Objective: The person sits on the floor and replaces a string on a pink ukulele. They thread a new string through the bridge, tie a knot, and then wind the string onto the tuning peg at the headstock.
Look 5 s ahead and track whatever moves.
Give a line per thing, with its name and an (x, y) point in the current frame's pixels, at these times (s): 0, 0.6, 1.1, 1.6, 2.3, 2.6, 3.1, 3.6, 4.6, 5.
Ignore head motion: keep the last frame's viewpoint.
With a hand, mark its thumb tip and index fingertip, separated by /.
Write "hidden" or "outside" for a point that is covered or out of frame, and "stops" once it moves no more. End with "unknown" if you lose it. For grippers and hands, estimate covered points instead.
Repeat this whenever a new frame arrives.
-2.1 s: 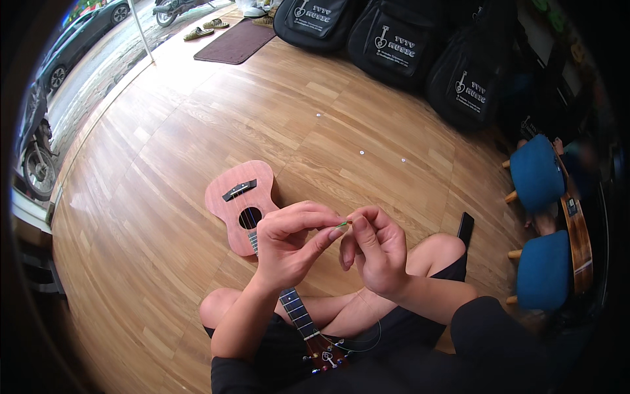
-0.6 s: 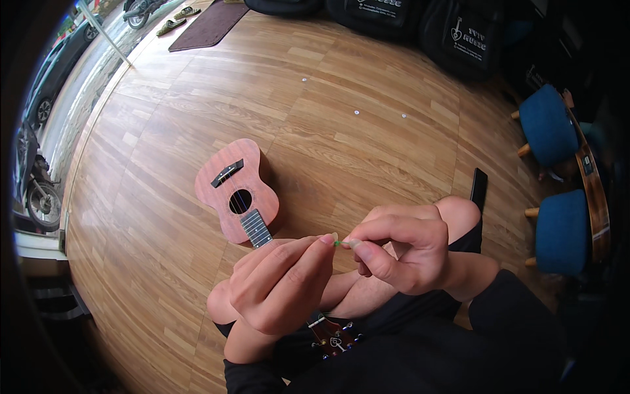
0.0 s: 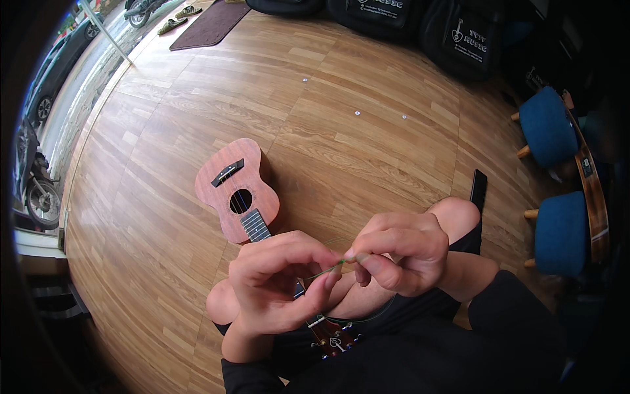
green ukulele string: (340, 263) (343, 258) (342, 254) (342, 257) (349, 258) (362, 265) (360, 274) (371, 297) (348, 265) (341, 253)
left hand: (334, 274)/(334, 257) (338, 277)/(339, 262) (333, 266)/(336, 255) (334, 264)/(340, 261) (339, 267)/(348, 262) (353, 274)/(362, 267) (354, 280)/(361, 272) (362, 304)/(369, 295) (343, 273)/(344, 264) (336, 261)/(338, 250)
right hand: (366, 251)/(351, 252) (369, 252)/(352, 247) (363, 256)/(353, 245) (364, 265)/(349, 244) (369, 255)/(359, 247) (379, 255)/(366, 251) (362, 266)/(365, 257) (376, 299)/(378, 288) (357, 261)/(349, 249) (356, 255)/(353, 240)

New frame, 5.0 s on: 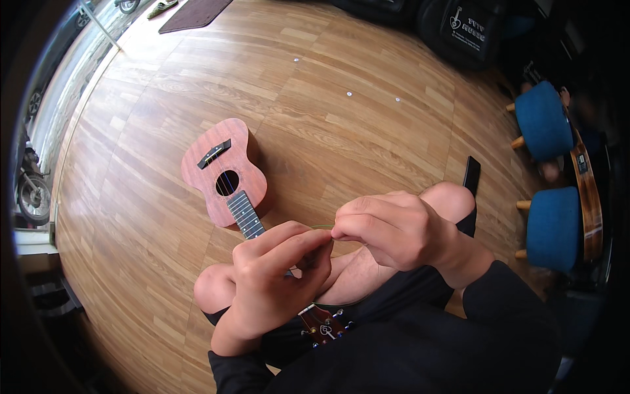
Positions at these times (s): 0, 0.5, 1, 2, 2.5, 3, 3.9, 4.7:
green ukulele string: (332, 237) (328, 235) (330, 234) (323, 222) (351, 194) (347, 192) (348, 186) (318, 191)
left hand: (326, 246)/(329, 234) (325, 241)/(328, 232) (329, 240)/(330, 232) (327, 227)/(328, 221) (335, 213)/(333, 211) (336, 206)/(335, 203) (340, 198)/(333, 194) (350, 202)/(348, 200)
right hand: (347, 240)/(344, 223) (338, 231)/(337, 222) (354, 227)/(342, 221) (351, 212)/(335, 208) (365, 176)/(359, 180) (362, 175)/(358, 181) (364, 172)/(358, 176) (365, 199)/(358, 192)

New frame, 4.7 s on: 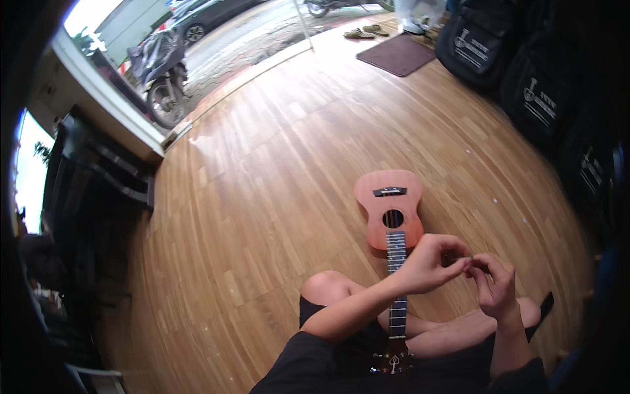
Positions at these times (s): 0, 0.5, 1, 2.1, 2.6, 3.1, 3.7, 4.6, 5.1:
left hand: (486, 275)/(484, 273) (465, 265)/(463, 263) (460, 272)/(464, 268) (465, 264)/(472, 257) (465, 260)/(479, 248) (467, 261)/(481, 251) (466, 259)/(472, 253) (465, 259)/(473, 253) (464, 264)/(471, 256)
right hand: (489, 279)/(489, 273) (477, 267)/(477, 258) (473, 273)/(475, 266) (480, 263)/(473, 255) (484, 258)/(473, 253) (476, 263)/(477, 257) (476, 263)/(477, 257) (479, 263)/(474, 258) (477, 265)/(478, 262)

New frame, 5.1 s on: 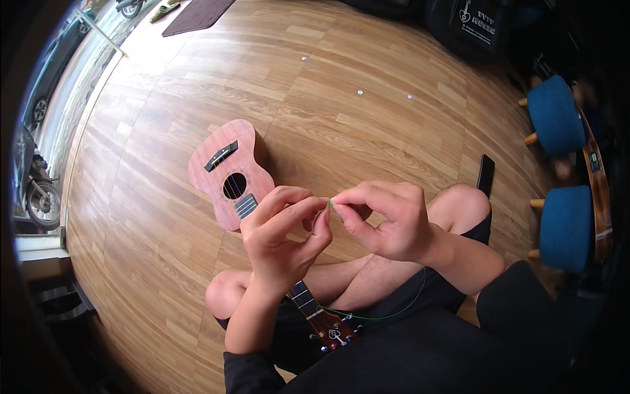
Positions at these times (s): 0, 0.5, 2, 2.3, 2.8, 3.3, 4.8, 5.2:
green ukulele string: (330, 204) (332, 196) (334, 212) (331, 214) (331, 209) (329, 209) (322, 200) (316, 196)
left hand: (322, 213)/(323, 199) (329, 212)/(330, 197) (323, 220)/(325, 211) (326, 227)/(323, 217) (326, 222)/(322, 213) (326, 221)/(324, 211) (316, 206)/(315, 202) (298, 197)/(301, 195)
right hand: (340, 207)/(340, 202) (341, 199)/(336, 190) (348, 210)/(340, 207) (344, 214)/(337, 210) (341, 214)/(332, 206) (341, 208)/(332, 200) (330, 219)/(320, 208) (339, 208)/(330, 210)

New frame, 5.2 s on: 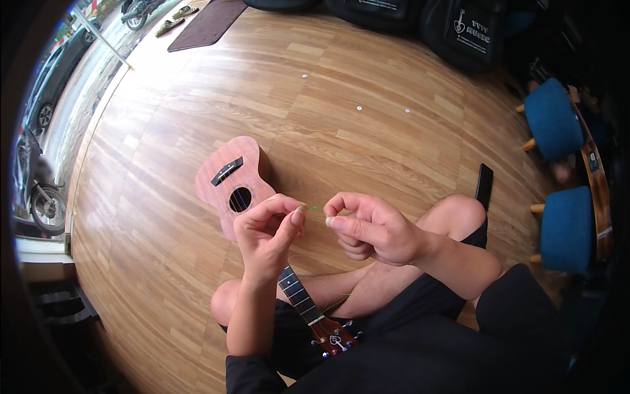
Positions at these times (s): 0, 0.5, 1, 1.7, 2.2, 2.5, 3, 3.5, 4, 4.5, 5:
green ukulele string: (315, 209) (323, 213) (324, 226) (325, 231) (327, 205) (329, 212) (300, 188) (288, 185) (299, 195) (300, 199) (300, 205)
left hand: (299, 210)/(302, 208) (310, 218)/(319, 205) (317, 230)/(314, 226) (317, 230)/(311, 231) (297, 211)/(305, 207) (320, 213)/(318, 208) (296, 191)/(292, 193) (224, 156)/(225, 152) (220, 166)/(229, 156) (223, 170)/(233, 158) (227, 176)/(237, 160)
right hand: (336, 219)/(328, 221) (335, 230)/(330, 229) (338, 240)/(334, 232) (339, 229)/(332, 224) (341, 205)/(331, 210) (336, 204)/(327, 210) (312, 192)/(306, 185) (239, 150)/(243, 147) (245, 152)/(239, 153) (240, 151)/(240, 152) (242, 161)/(242, 159)

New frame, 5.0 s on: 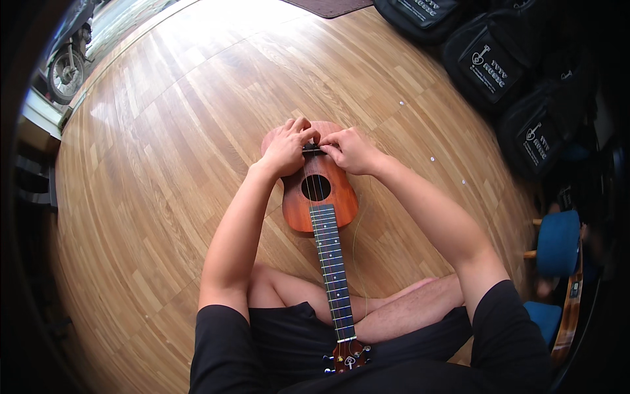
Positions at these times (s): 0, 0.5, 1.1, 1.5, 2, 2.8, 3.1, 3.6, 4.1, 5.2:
green ukulele string: (357, 219) (364, 221) (362, 217) (364, 215) (363, 215) (363, 214) (366, 207) (365, 213) stops
left hand: (297, 151)/(316, 142) (299, 149)/(315, 143) (306, 152)/(322, 141) (303, 144)/(312, 137) (303, 143)/(317, 140) (310, 141)/(312, 138) (315, 143)/(319, 137) (311, 143)/(319, 142) (304, 148)/(323, 143) (307, 150)/(321, 144)

